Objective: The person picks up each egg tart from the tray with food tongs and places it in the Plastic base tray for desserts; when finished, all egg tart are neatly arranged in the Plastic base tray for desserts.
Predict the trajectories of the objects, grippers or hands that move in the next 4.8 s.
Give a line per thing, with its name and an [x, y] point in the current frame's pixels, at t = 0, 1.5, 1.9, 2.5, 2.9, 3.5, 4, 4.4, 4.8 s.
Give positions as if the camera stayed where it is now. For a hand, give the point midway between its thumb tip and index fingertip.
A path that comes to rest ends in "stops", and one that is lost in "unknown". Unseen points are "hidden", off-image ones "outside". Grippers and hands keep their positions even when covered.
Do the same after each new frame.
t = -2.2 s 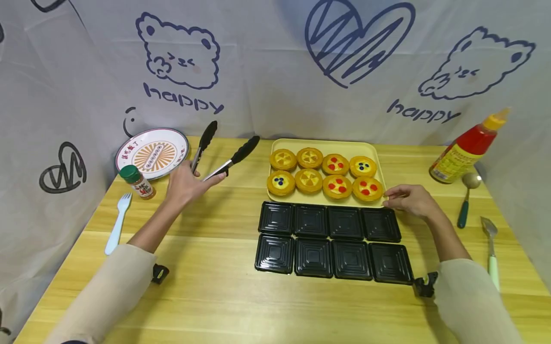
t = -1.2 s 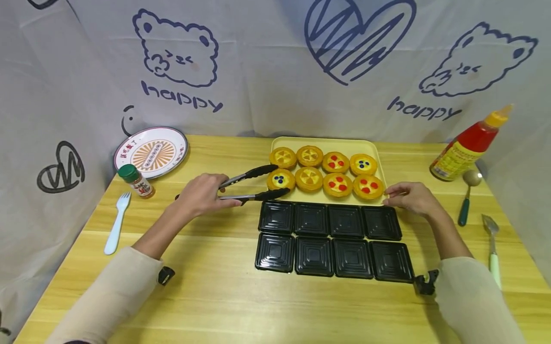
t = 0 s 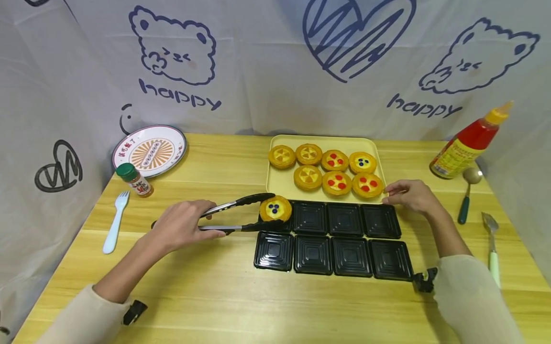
black-tipped metal food tongs: [226, 218] [269, 178] [264, 185] [262, 213] [263, 204] [293, 182] [292, 183] [295, 197] [298, 209]
egg tart with yellow fruit: [307, 178] [307, 178] [308, 181] [311, 213] stops
egg tart with red berries: [337, 183] [337, 183] [337, 183] [337, 183] [337, 183] [337, 183] [335, 187] [345, 203] [348, 215]
left hand: [222, 219] [262, 186] [257, 191] [255, 216] [259, 207] [285, 188] [285, 189] [286, 201] [291, 210]

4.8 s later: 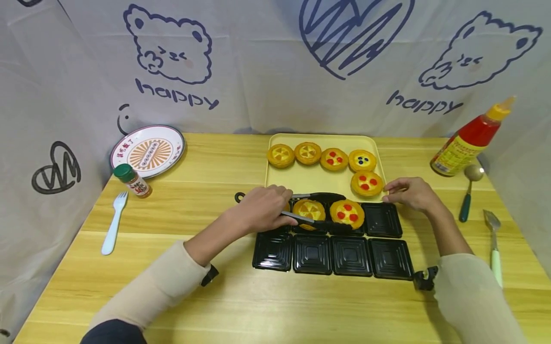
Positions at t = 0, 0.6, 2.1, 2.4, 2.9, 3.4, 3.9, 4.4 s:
black-tipped metal food tongs: [297, 208] [312, 182] [340, 204] [341, 207] [321, 195] [250, 166] [244, 164] [229, 173]
egg tart with red berries: [367, 184] [367, 184] [388, 215] stops
left hand: [290, 210] [304, 191] [328, 211] [331, 213] [311, 199] [249, 171] [240, 169] [226, 179]

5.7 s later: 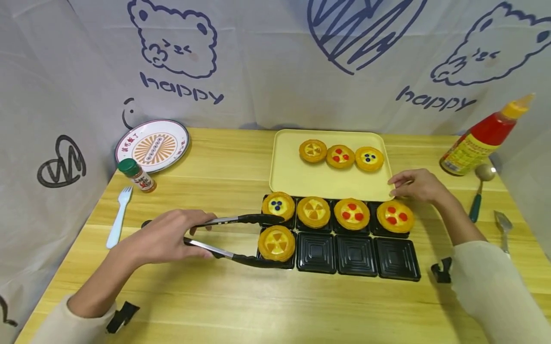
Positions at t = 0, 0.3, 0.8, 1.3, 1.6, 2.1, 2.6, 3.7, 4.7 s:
black-tipped metal food tongs: [215, 237] [226, 212] [269, 160] [275, 157] [271, 160] [258, 189] [254, 235] [266, 199] [298, 155]
egg tart with yellow fruit: [313, 151] [313, 151] [313, 151] [313, 150] [311, 151] [312, 183] [317, 246] [319, 250] [319, 250]
left hand: [217, 232] [227, 210] [262, 167] [270, 165] [265, 168] [254, 193] [252, 229] [264, 200] [292, 160]

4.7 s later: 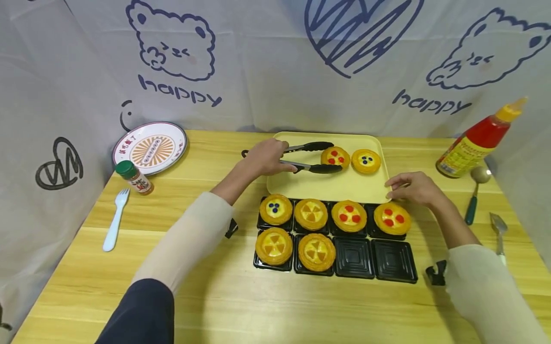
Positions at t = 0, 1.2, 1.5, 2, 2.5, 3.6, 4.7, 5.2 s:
black-tipped metal food tongs: [295, 157] [301, 238] [301, 239] [300, 228] [319, 168] [324, 170] [347, 248] [346, 247]
egg tart with red berries: [336, 159] [359, 254] stops
egg tart with blueberries: [366, 161] [366, 161] [366, 161] [366, 161] [366, 161] [372, 170] [404, 260] [396, 258]
left hand: [290, 162] [291, 239] [292, 242] [294, 227] [311, 175] [315, 178] [332, 254] [331, 257]

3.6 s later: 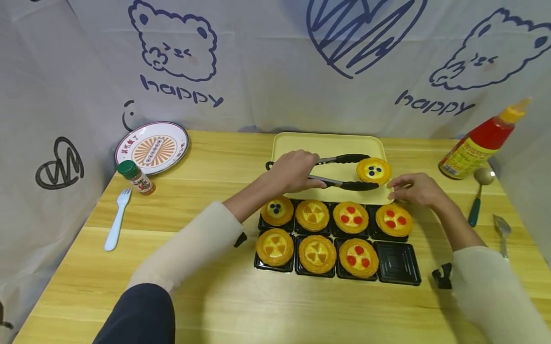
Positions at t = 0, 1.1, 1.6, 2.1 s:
black-tipped metal food tongs: [325, 171] [349, 250] [348, 249] [325, 247]
egg tart with blueberries: [374, 171] [405, 262] [397, 260] [397, 262]
left hand: [316, 179] [333, 255] [332, 258] [313, 250]

